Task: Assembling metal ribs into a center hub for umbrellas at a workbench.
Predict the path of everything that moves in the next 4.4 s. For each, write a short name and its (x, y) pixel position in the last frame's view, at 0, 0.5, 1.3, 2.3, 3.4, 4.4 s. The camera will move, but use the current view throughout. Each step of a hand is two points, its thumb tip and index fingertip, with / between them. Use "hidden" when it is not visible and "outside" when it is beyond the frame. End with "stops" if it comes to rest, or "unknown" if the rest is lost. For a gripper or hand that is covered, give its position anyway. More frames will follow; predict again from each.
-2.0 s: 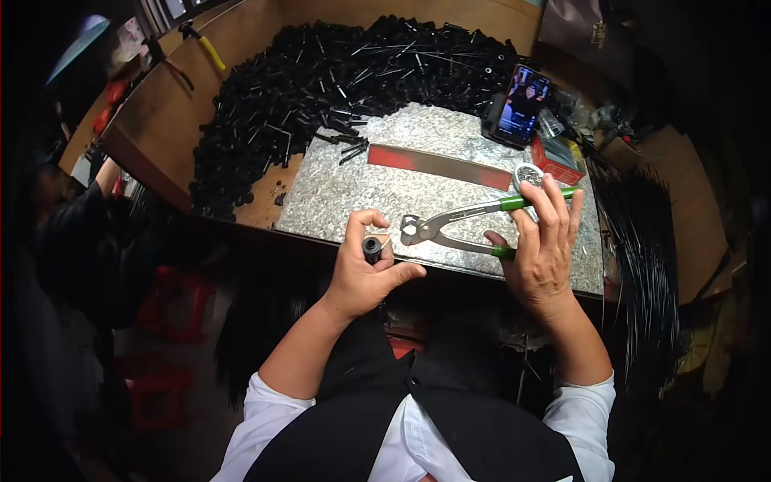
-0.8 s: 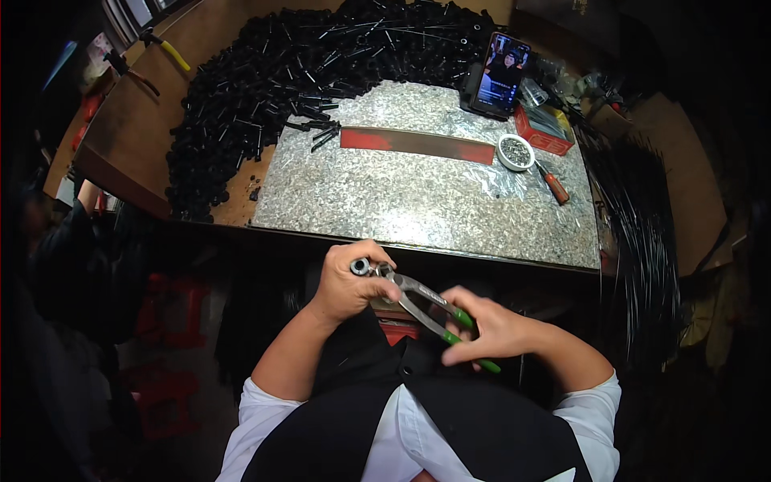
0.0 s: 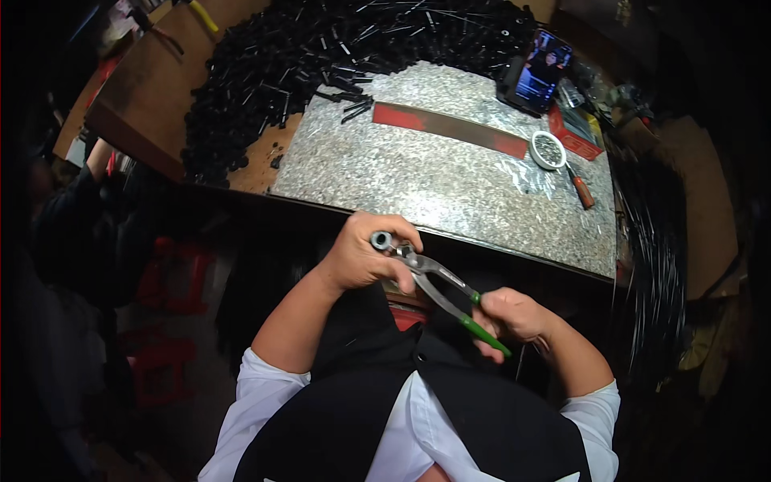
green-handled pincers: (443, 289) (448, 268) (444, 266) (518, 130) (526, 120) (490, 202)
folded umbrella frame with black hub: (381, 241) (387, 245) (384, 247) (383, 265) (384, 263) (398, 269)
left hand: (407, 296)/(415, 241) (432, 293)/(417, 245) (434, 279)/(411, 231) (433, 304)/(409, 229) (437, 296)/(405, 224) (450, 301)/(430, 229)
right hand: (481, 326)/(482, 328) (490, 297)/(466, 247) (466, 292)/(466, 270) (550, 151)/(549, 151) (549, 149)/(553, 143) (439, 233)/(440, 229)

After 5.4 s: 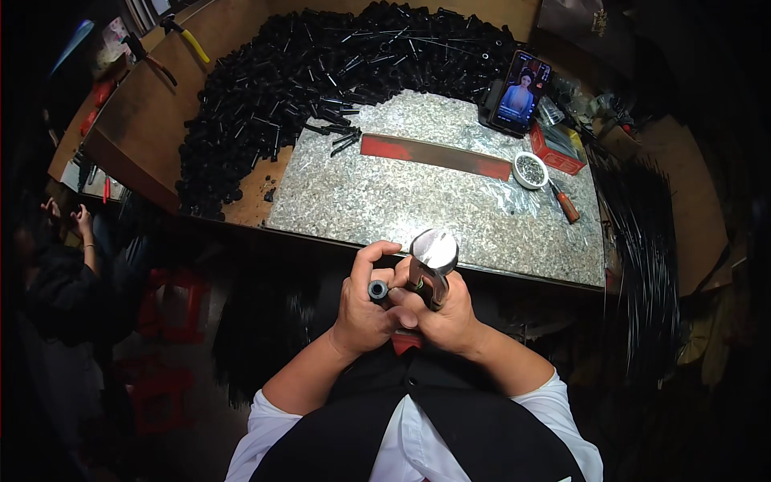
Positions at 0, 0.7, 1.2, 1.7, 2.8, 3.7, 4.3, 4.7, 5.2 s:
green-handled pincers: (431, 268) (442, 275) (409, 241) (417, 294) (438, 289) (434, 304) (416, 296) (420, 298) (449, 251)
folded umbrella frame with black hub: (377, 289) (374, 287) (364, 284) (344, 273) (368, 280) (369, 282) (355, 270) (361, 273) (276, 246)
left hand: (424, 325)/(390, 244) (420, 321)/(384, 241) (409, 322)/(380, 239) (403, 302)/(366, 241) (423, 300)/(387, 247) (420, 305)/(399, 254) (402, 285)/(380, 235) (407, 299)/(389, 241) (254, 264)/(274, 199)
right hand: (395, 297)/(398, 288) (393, 294)/(394, 286) (384, 300)/(397, 285) (459, 318)/(429, 268) (487, 295)/(455, 261) (484, 319)/(452, 286) (465, 317)/(438, 277) (472, 319)/(442, 281) (474, 292)/(466, 243)

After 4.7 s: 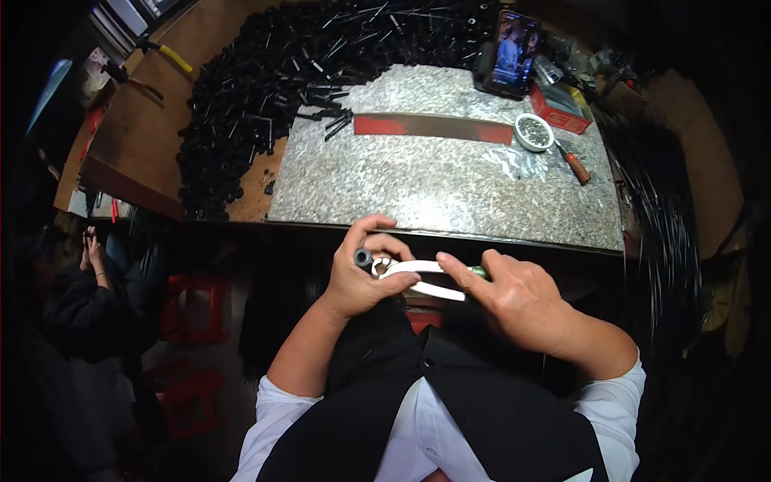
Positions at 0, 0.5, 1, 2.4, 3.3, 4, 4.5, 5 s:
green-handled pincers: (428, 277) (458, 226) (485, 197) stops
folded umbrella frame with black hub: (363, 258) (264, 242) hidden hidden hidden hidden hidden hidden
bundle of black umbrella ribs: hidden hidden hidden (657, 182) (648, 162) (637, 177) (681, 144) (655, 108)
left hand: (412, 280)/(388, 221) (242, 263)/(259, 195) unknown
right hand: (483, 295)/(445, 258) (482, 266)/(469, 215) (558, 188)/(572, 156) (656, 190)/(665, 191) (628, 173)/(648, 171) (629, 192)/(643, 171) (670, 151)/(682, 131) (655, 143)/(662, 104)

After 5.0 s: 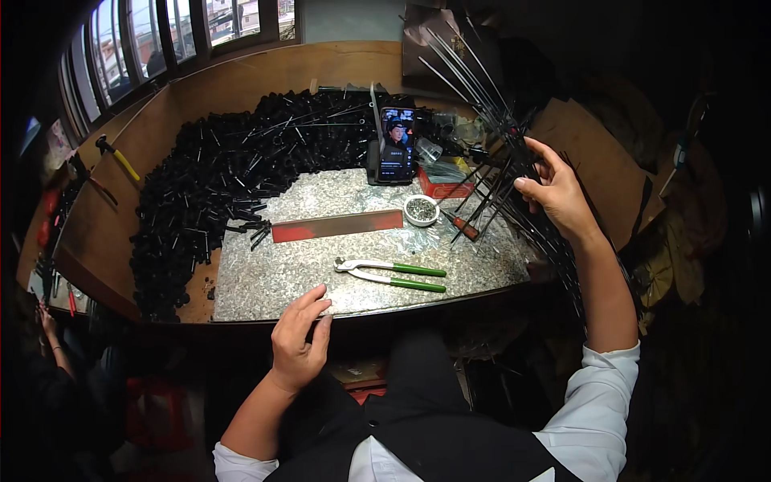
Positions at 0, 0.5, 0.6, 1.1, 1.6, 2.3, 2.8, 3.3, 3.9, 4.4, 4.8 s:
bundle of black umbrella ribs: (516, 151) (589, 141) (588, 132) (455, 172) (349, 223) (342, 222) (359, 232) (367, 214) (300, 234) (277, 258) (270, 248)
single black umbrella rib: hidden hidden hidden hidden hidden (258, 212) (233, 221) (158, 322) (244, 273) (262, 343) hidden
left hand: (325, 319)/(327, 304) (321, 328)/(323, 315) (324, 328)/(325, 315) (345, 238)/(332, 214) (282, 194)/(292, 200) (240, 189)/(248, 186) (120, 175)/(132, 167) (30, 279)/(36, 260) (288, 283)/(250, 258) (301, 247)/(291, 226) (279, 239)/(273, 220)
right hand: (519, 180)/(525, 143) (578, 141)/(589, 125) (578, 136)/(590, 119) (469, 205)/(463, 152) (380, 271)/(356, 209) (379, 265)/(362, 208) (385, 270)/(366, 208) (388, 240)/(369, 197) (327, 264)/(308, 215) (328, 320)/(306, 241) (342, 286)/(325, 244)

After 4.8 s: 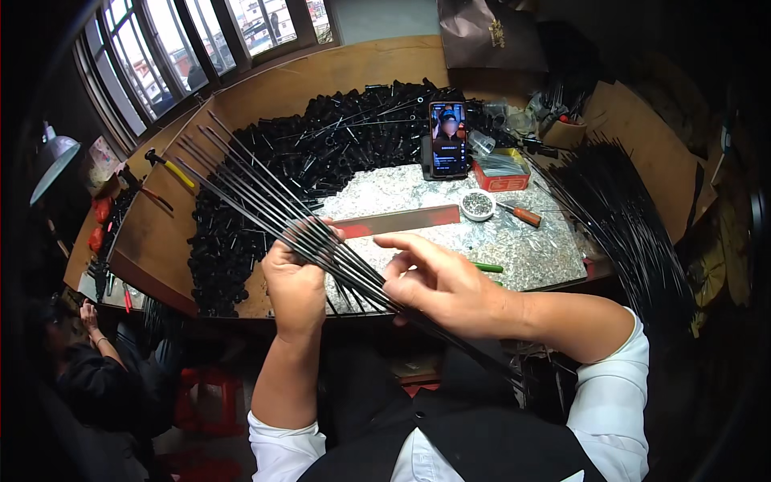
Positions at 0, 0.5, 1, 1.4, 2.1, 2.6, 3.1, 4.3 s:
green-handled pincers: (484, 268) (473, 254) (475, 244) stops
bundle of black umbrella ribs: (323, 248) (328, 229) (359, 184) (395, 289) (403, 275) (401, 271) (399, 270) (406, 265)
left hand: (332, 239)/(325, 221) (344, 225)/(347, 204) (381, 190)/(390, 169) (391, 327)/(417, 284) (424, 325)/(417, 276) (419, 330)/(412, 271) (402, 305)/(409, 270) (414, 319)/(416, 268)
right hand: (394, 284)/(378, 243) (472, 267)/(477, 255) (407, 295)/(401, 303) (407, 339)/(407, 341) (455, 341)/(451, 324) (585, 228)/(588, 232) (533, 176)/(535, 173) (500, 163)/(498, 159)

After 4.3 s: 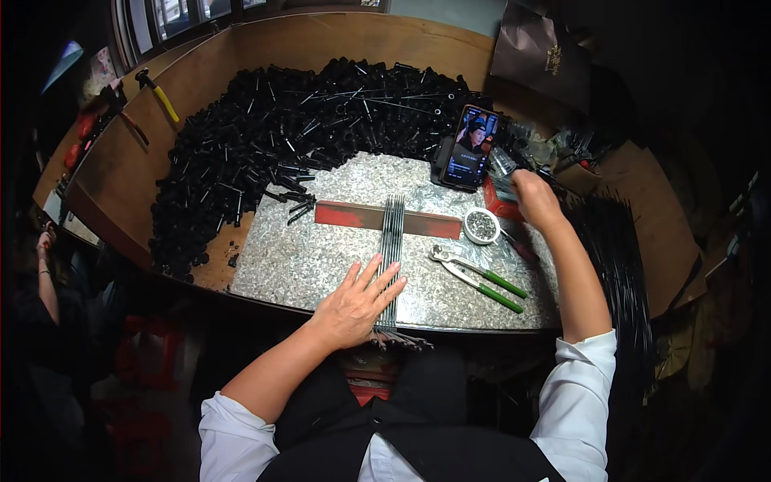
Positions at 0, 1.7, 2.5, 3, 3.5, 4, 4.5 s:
left hand: (385, 330)/(401, 278) (375, 313)/(395, 277) (391, 338)/(392, 278) (396, 337)/(395, 278) (384, 335)/(398, 277) (383, 329)/(400, 277) (375, 316)/(400, 282)

